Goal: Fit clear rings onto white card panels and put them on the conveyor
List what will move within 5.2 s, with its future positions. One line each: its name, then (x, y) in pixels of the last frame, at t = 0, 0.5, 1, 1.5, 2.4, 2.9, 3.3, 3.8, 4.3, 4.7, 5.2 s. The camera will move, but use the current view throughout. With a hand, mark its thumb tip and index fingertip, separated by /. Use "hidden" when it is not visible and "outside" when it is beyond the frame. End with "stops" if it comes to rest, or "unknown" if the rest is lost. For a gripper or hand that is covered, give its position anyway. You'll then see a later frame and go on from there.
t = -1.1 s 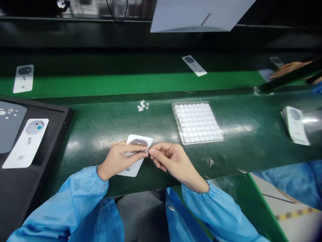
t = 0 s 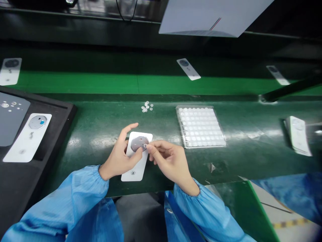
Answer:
white card panel: (137, 157) (138, 157) (131, 154) (106, 70) stops
white card panel: (28, 138) (28, 138) (28, 138) (28, 140) (135, 156) (139, 157) (140, 155) (141, 156) (138, 150) (144, 155) (141, 156)
small clear ring: hidden hidden hidden hidden hidden hidden hidden (151, 108) (156, 184) (158, 159) (153, 153)
left hand: (143, 149)/(137, 125) (144, 150)/(134, 122) (142, 138)/(130, 121) (42, 141)/(11, 133) (142, 142)/(141, 143) (143, 147)/(143, 144) (144, 144)/(145, 139) (143, 143)/(145, 138) (140, 140)/(125, 119) (144, 148)/(150, 145) (153, 155)/(156, 149)
right hand: (146, 146)/(146, 151) (145, 145)/(146, 151) (144, 147)/(137, 144) unknown

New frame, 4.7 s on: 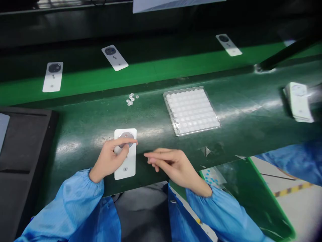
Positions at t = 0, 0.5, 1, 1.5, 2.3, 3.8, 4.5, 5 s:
white card panel: (125, 154) (122, 156) (122, 157) (122, 156) (121, 153) (66, 65) stops
white card panel: (115, 58) (115, 58) (115, 58) (115, 58) (115, 58) (63, 63) (113, 155) (121, 147)
small clear ring: (145, 155) (137, 149) (135, 145) (132, 144) hidden hidden hidden hidden
left hand: (131, 145)/(137, 141) (138, 152)/(140, 145) (135, 150)/(131, 129) (134, 149)/(114, 120) (132, 143)/(122, 124) (78, 62)/(82, 67) (126, 133)/(127, 131) (133, 145)/(131, 133)
right hand: (150, 159)/(144, 164) (136, 150)/(145, 148) (135, 145)/(137, 150) (134, 145)/(133, 149) (129, 142)/(127, 147) (118, 89)/(119, 96) (131, 148)/(130, 144) unknown

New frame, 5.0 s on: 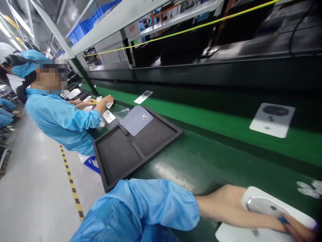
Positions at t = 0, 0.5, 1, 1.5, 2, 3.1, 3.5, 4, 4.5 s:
white card panel: (264, 222) (262, 229) (281, 230) (292, 234) (276, 226) outside outside outside outside
left hand: outside/(288, 221) (285, 224)/(296, 223) (285, 213)/(295, 213) (290, 212)/(291, 210) (284, 206)/(277, 189) outside outside outside outside/(290, 186)

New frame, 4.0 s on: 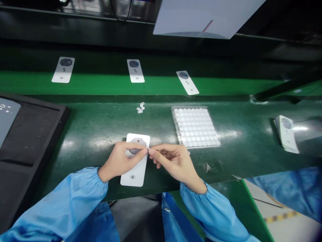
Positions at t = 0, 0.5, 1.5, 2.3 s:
white card panel: (135, 159) (136, 157) (117, 117) (59, 61)
white card panel: (135, 71) (135, 71) (135, 71) (127, 66)
small clear ring: (148, 149) (143, 145) hidden hidden
left hand: (146, 150)/(149, 153) (142, 151)/(131, 121) (126, 101)/(120, 93) (129, 44)/(125, 45)
right hand: (148, 154)/(148, 156) (143, 147)/(143, 153) (164, 137)/(151, 140) (165, 130)/(160, 122)

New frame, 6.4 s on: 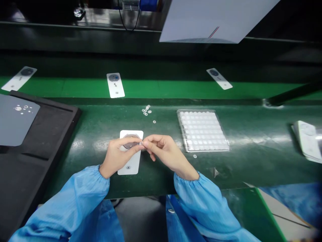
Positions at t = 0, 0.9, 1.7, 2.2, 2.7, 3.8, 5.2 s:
white card panel: (130, 153) (122, 155) (123, 154) (116, 143) (114, 75) stops
white card panel: (115, 85) (115, 85) (115, 85) (115, 85) hidden (133, 148) (127, 152)
left hand: (144, 146)/(144, 142) (141, 147)/(134, 125) (140, 147)/(125, 122) (130, 123)/(122, 112) unknown
right hand: (142, 142)/(143, 149) (141, 141)/(141, 147) (136, 142)/(145, 138) (131, 143)/(131, 144) (136, 91)/(136, 90) (141, 139)/(132, 135) unknown

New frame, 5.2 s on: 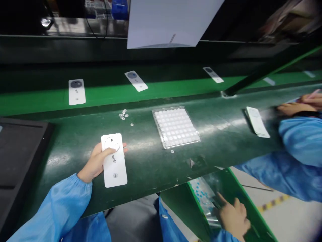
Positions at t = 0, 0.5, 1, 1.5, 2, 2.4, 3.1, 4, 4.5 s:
white card panel: (114, 160) (113, 161) (113, 159) (115, 162) (113, 169) (112, 174) (112, 170) (113, 167) (111, 166)
small clear ring: (132, 124) (130, 126) (141, 193) (134, 156) (127, 152) (129, 158) (129, 159) (127, 151) (122, 152)
left hand: (119, 149)/(120, 141) (119, 149)/(117, 134) (119, 147)/(102, 128) (120, 152)/(126, 149) (129, 157)/(131, 155) (129, 159)/(132, 159) (130, 162)/(133, 157) (128, 157)/(130, 149) (125, 156)/(109, 130)

